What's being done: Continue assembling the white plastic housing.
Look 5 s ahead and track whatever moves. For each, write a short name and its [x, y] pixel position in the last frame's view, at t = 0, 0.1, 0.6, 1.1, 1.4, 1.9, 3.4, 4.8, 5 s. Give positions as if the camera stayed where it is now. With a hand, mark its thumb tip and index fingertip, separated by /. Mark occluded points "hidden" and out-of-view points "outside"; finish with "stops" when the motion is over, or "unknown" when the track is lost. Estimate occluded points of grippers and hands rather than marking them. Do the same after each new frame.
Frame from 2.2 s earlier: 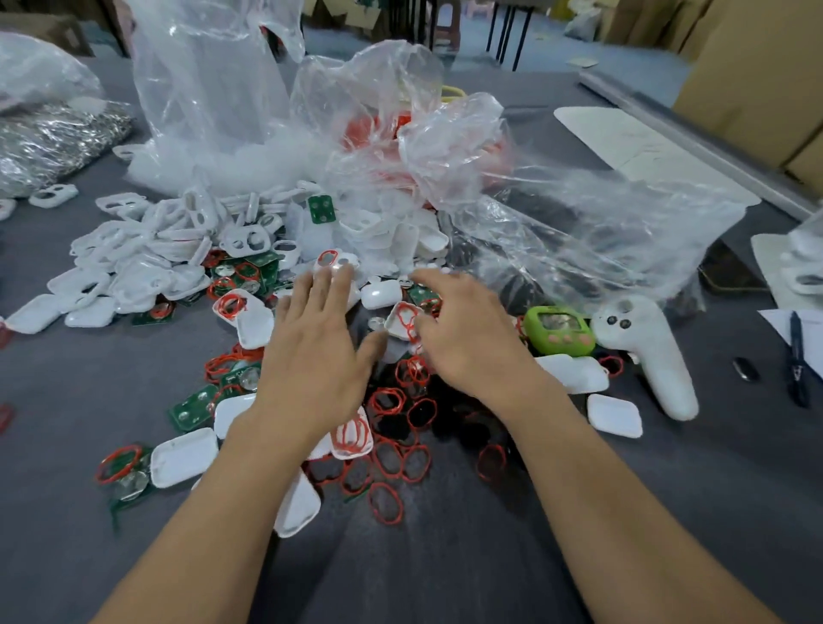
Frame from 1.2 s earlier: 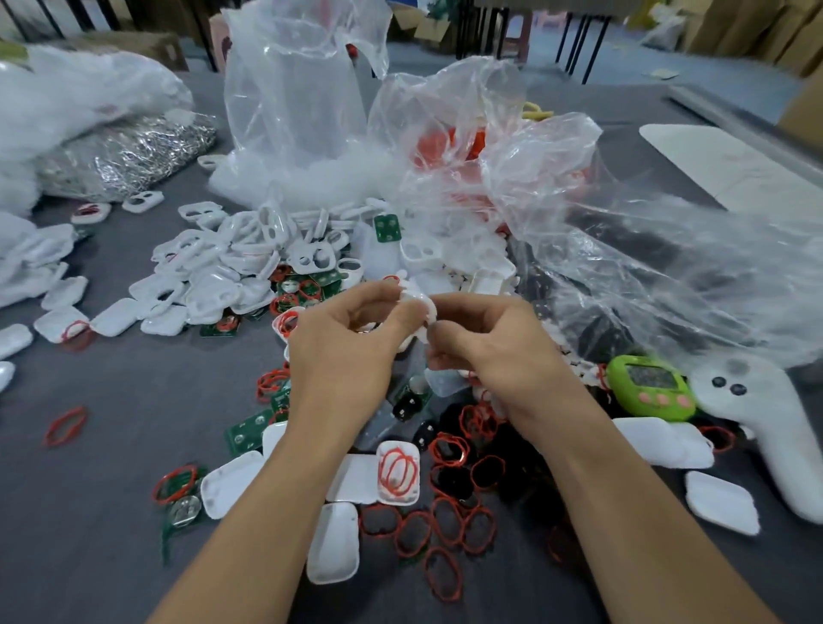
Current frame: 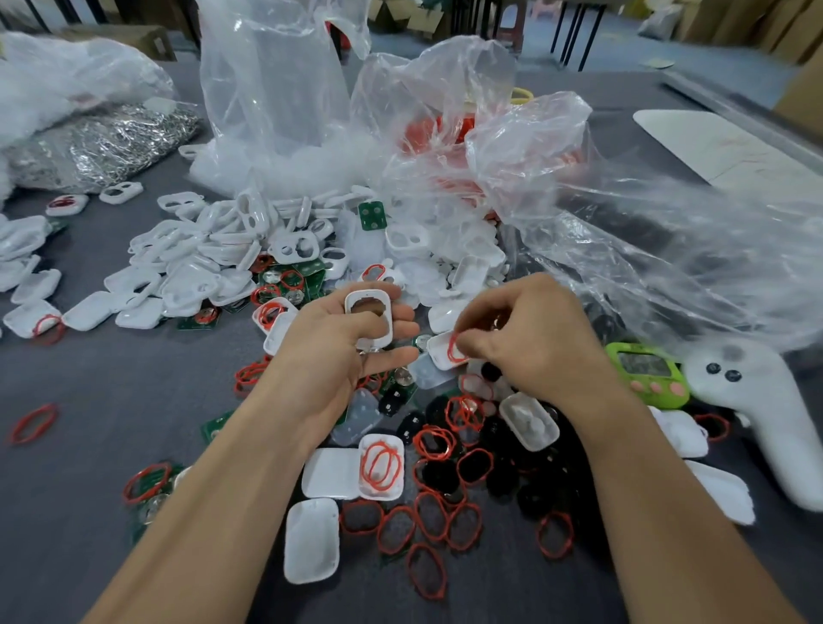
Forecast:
white plastic housing with cutouts: [369, 319] [376, 320] [406, 320] [422, 324] [426, 325] [431, 331] [413, 313] stops
red oval ring: [455, 347] [458, 321] [413, 308] [423, 308] [429, 310] [429, 312] [418, 313] [433, 309] [423, 315]
left hand: [386, 335]/[402, 298] [387, 339]/[409, 305] [400, 307]/[429, 291] [422, 336]/[438, 283] [422, 332]/[434, 284] [423, 334]/[444, 286] [414, 334]/[414, 264] [420, 338]/[439, 310] [430, 330]/[445, 308]
right hand: [461, 342]/[458, 340] [455, 319]/[459, 309] [422, 297]/[429, 299] [437, 294]/[436, 300] [438, 294]/[434, 300] [431, 295]/[443, 303] [421, 309]/[413, 296] [439, 298]/[437, 301] [425, 304]/[430, 312]

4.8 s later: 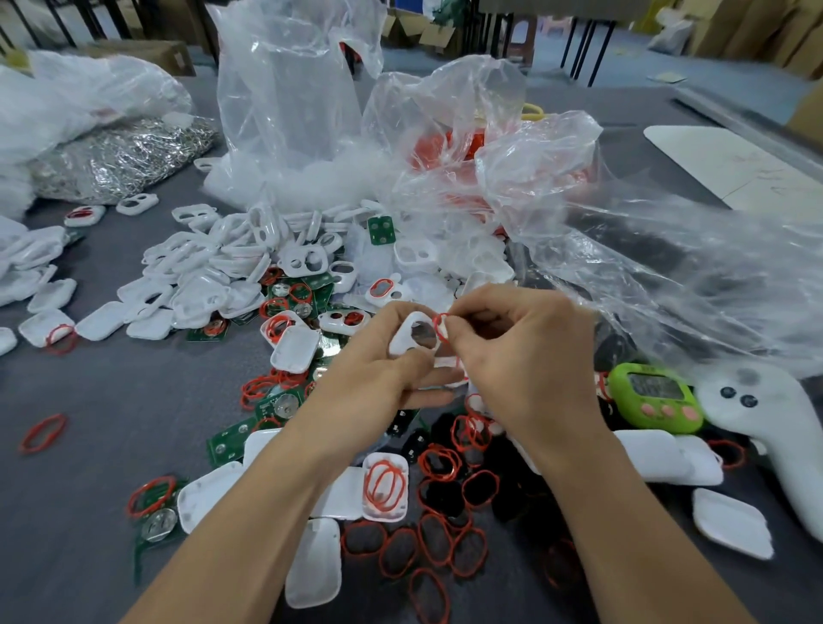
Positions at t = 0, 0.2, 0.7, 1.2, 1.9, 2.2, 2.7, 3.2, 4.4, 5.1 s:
white plastic housing with cutouts: [415, 336] [419, 337] [422, 341] [423, 338] [417, 339] [419, 341] [409, 340] [410, 363] [420, 352] [425, 345]
red oval ring: [440, 327] [430, 333] [431, 336] [433, 334] [425, 339] [429, 340] [420, 334] [426, 353] [432, 349] [437, 339]
left hand: [426, 355]/[446, 328] [437, 348]/[453, 326] [433, 358]/[454, 325] [429, 354]/[452, 321] [423, 353]/[444, 326] [428, 363]/[460, 339] [417, 350]/[452, 347] [418, 383]/[457, 360] [429, 355]/[448, 329] [447, 354]/[460, 299]
right hand: [446, 316]/[444, 320] [432, 321]/[437, 330] [443, 323]/[434, 332] [444, 319]/[439, 326] [434, 325]/[426, 338] [438, 328]/[436, 341] [430, 331]/[420, 336] [435, 370]/[412, 323] [432, 346]/[428, 333] [438, 337]/[436, 323]

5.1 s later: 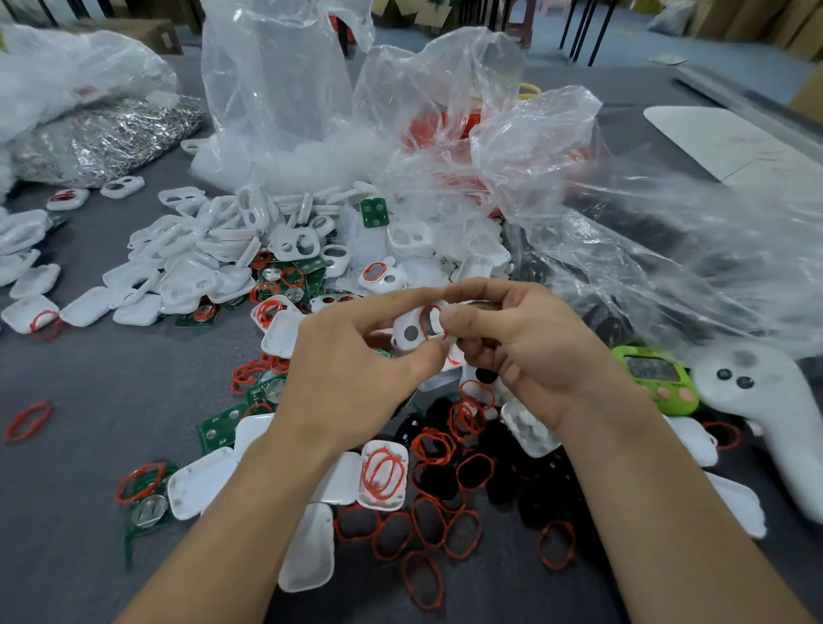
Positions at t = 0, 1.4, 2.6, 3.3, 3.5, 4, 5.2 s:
white plastic housing with cutouts: [418, 328] [420, 327] [342, 291] [377, 311] [381, 311] [390, 312] [421, 319]
red oval ring: [431, 322] [425, 326] [340, 280] [378, 299] [382, 300] [391, 302] [424, 304]
black oval insert: hidden hidden hidden [487, 369] [474, 356] [450, 282] [423, 315]
left hand: [440, 337]/[454, 280] [422, 333]/[422, 299] [360, 295]/[359, 290] [397, 323]/[405, 298] [396, 326]/[408, 303] [397, 326]/[415, 320] [429, 330]/[463, 314]
right hand: [431, 319]/[430, 305] [430, 317]/[423, 312] [539, 329]/[502, 320] [495, 373]/[468, 357] [479, 357]/[467, 358] [456, 294]/[456, 283] [438, 313]/[428, 295]

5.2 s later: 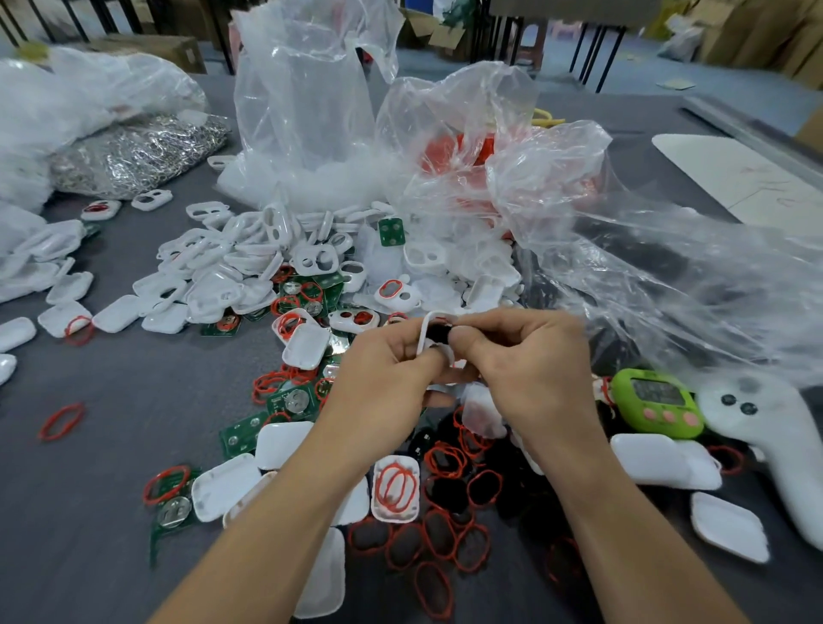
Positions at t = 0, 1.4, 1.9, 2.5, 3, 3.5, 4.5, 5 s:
white plastic housing with cutouts: [436, 337] [438, 347] [437, 347] [444, 352] [395, 340] [399, 341] [399, 347] [409, 349]
black oval insert: [438, 333] [442, 337] [438, 335] [443, 337] [401, 330] [403, 330] [410, 335] [413, 338]
translucent silicone pad: [482, 410] [482, 410] [482, 410] [482, 410] [481, 416] [526, 311] [506, 370] [497, 354]
left hand: [443, 347]/[477, 333] [441, 334]/[446, 358] [429, 328]/[455, 316] [436, 334]/[464, 348] [399, 323]/[418, 323] [403, 327]/[420, 319] [403, 337]/[427, 334] [409, 342]/[431, 329]
right hand: [453, 331]/[444, 315] [451, 335]/[453, 330] [445, 333]/[447, 331] [451, 332]/[450, 330] [464, 415]/[461, 388] [519, 316]/[523, 297] [506, 350]/[498, 345] [474, 394]/[486, 377]

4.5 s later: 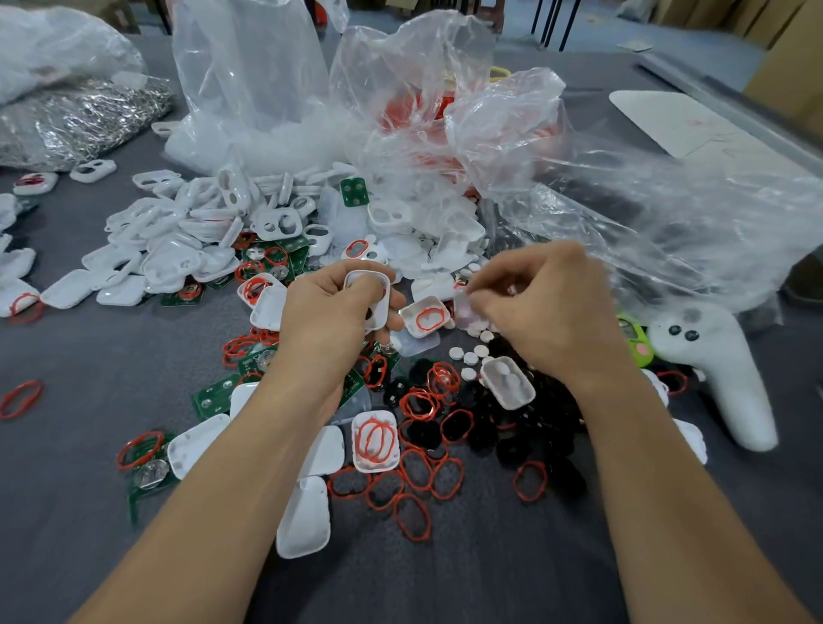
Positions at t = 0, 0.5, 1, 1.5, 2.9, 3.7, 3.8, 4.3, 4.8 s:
white plastic housing with cutouts: [368, 300] [378, 302] [376, 304] [380, 289] [385, 289] [397, 294] [399, 293] [393, 280] [399, 282]
black oval insert: [378, 289] [382, 291] [379, 292] [382, 274] hidden [391, 295] [393, 294] [386, 284] [397, 275]
translucent silicone pad: [469, 308] [463, 298] [433, 297] [397, 295] [394, 287] [400, 295] [401, 293] [399, 285] [405, 287]
left hand: [372, 291]/[395, 285] [378, 296]/[398, 281] [377, 296]/[396, 282] [382, 278]/[386, 256] [384, 271]/[398, 264] [390, 270]/[408, 270] [387, 269]/[409, 267] [389, 265]/[406, 257] [397, 282]/[407, 243]
right hand: [472, 296]/[464, 291] [445, 343]/[456, 326] [438, 302]/[429, 312] [412, 287]/[407, 291] [404, 271]/[405, 286] [410, 273]/[410, 288] [409, 271]/[412, 286] [407, 263]/[410, 280] [408, 269]/[420, 297]

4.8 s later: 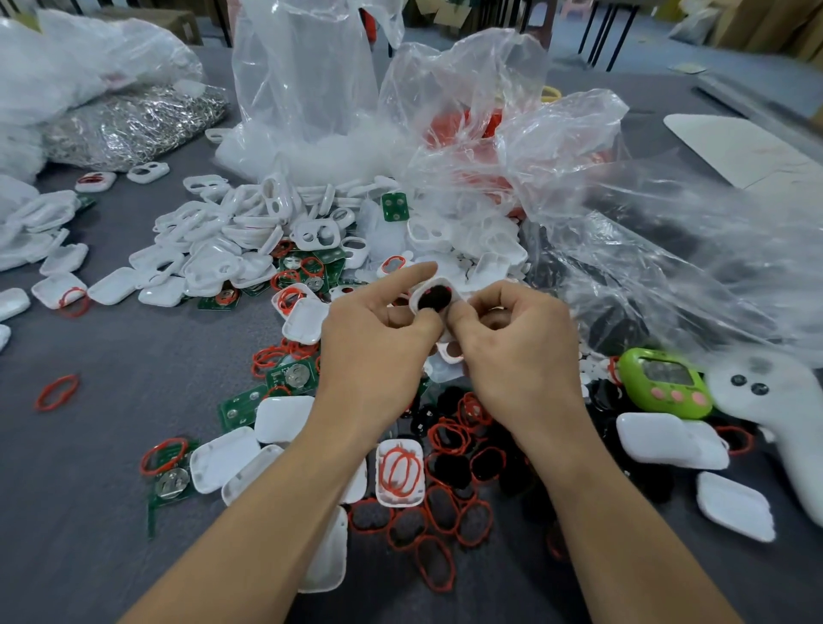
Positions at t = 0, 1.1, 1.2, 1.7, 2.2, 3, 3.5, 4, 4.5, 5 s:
white plastic housing with cutouts: [436, 306] [422, 318] [414, 314] [406, 312] [391, 312] [393, 317] [404, 311] [402, 310] [396, 305] [411, 304]
black oval insert: [435, 299] hidden hidden hidden [394, 302] [395, 307] [402, 299] [400, 298] [394, 295] [409, 293]
translucent silicone pad: [442, 314] [425, 328] [423, 324] [411, 323] [393, 323] [393, 328] [405, 321] [403, 320] [397, 316] [412, 315]
left hand: [434, 307]/[448, 266] [420, 304]/[446, 315] [415, 299]/[438, 301] [410, 299]/[425, 289] [399, 301]/[416, 290] [375, 272]/[426, 293] [387, 277]/[430, 280] [364, 269]/[425, 274] [372, 276]/[418, 280] [392, 265]/[435, 279]
right hand: [446, 293]/[456, 324] [430, 318]/[442, 349] [435, 310]/[445, 328] [486, 314]/[481, 303] [493, 335]/[476, 332] [474, 355]/[471, 350] [477, 328]/[464, 332] [482, 351]/[484, 345] [470, 309]/[473, 315] [467, 378]/[480, 368]

